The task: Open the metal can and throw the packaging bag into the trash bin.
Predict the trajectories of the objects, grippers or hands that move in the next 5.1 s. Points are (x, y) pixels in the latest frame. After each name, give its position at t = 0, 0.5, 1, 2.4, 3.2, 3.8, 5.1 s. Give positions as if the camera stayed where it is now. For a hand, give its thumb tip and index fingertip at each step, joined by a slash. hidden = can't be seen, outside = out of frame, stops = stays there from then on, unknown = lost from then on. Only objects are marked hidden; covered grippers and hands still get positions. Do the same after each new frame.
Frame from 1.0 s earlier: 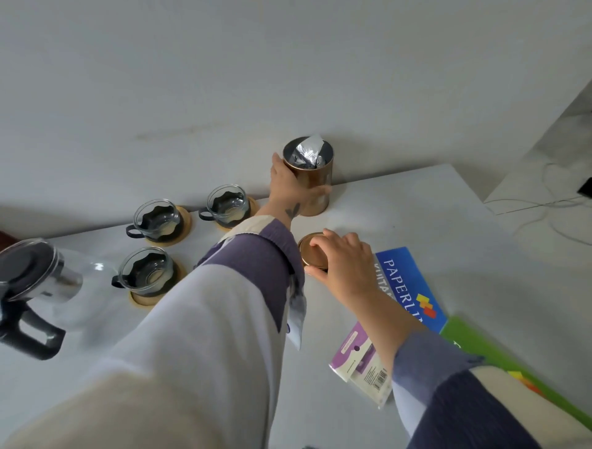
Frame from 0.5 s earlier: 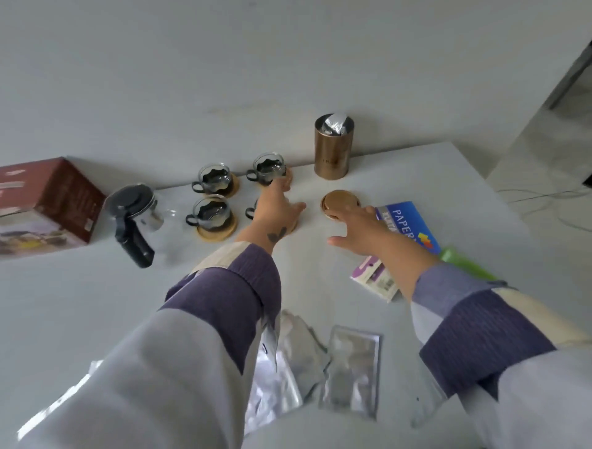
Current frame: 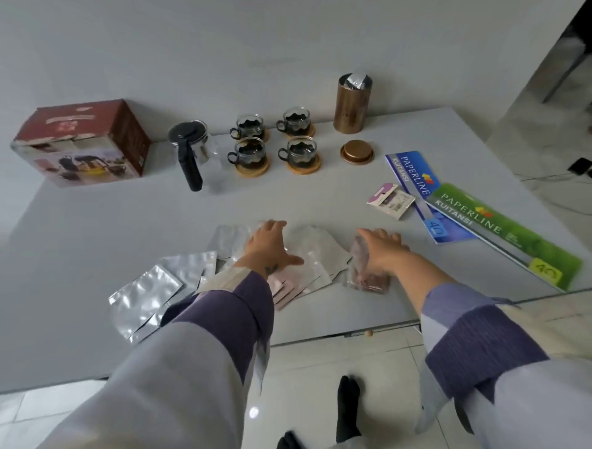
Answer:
bunch of silver foil packaging bags: (282, 268) (279, 267) (264, 262) (229, 272) (242, 266) (249, 265) (558, 257)
left hand: (303, 260)/(283, 220) (295, 281)/(277, 243) (294, 281)/(274, 243) (223, 293)/(177, 272) (196, 260)/(183, 247) (202, 232)/(190, 229) (559, 244)/(545, 251)
right hand: (355, 277)/(359, 228) (335, 240)/(347, 221) (287, 273)/(322, 242) (242, 261)/(259, 262) (242, 275)/(257, 261) (250, 269)/(259, 260) outside

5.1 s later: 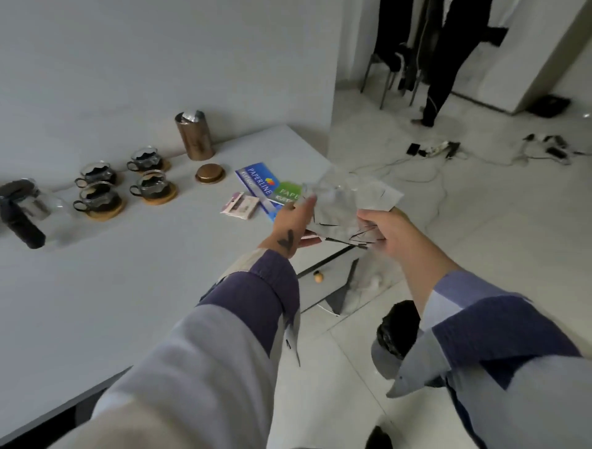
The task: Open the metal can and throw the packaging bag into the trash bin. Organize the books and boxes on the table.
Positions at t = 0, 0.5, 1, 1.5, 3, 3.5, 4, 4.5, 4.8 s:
bunch of silver foil packaging bags: (347, 211) (454, 270) (424, 336) (424, 336) hidden hidden hidden hidden hidden
blue Paperline receipt book: (265, 190) (265, 190) (265, 190) (265, 190) (265, 190) (254, 199) (266, 177) (266, 160) (266, 160)
green Paperline receipt book: (291, 194) (291, 194) (291, 194) (291, 194) (279, 199) (265, 203) (280, 185) (273, 164) (272, 165)
small white and purple box: (240, 206) (240, 206) (240, 206) (240, 206) (242, 201) (240, 203) (239, 176) (248, 156) (244, 145)
left hand: (313, 199)/(313, 206) (451, 259)/(429, 250) (445, 277)/(422, 264) (390, 216)/(370, 205) (253, 210)/(232, 195) (251, 210)/(230, 195) (248, 182)/(229, 170) (255, 159)/(237, 151) (252, 148)/(234, 141)
right hand: (353, 212)/(361, 211) (487, 267)/(522, 267) (484, 289)/(510, 288) (418, 223)/(428, 212) (253, 179)/(270, 167) (242, 188)/(258, 168) (258, 166)/(274, 152) (255, 147)/(267, 134) (257, 136)/(267, 137)

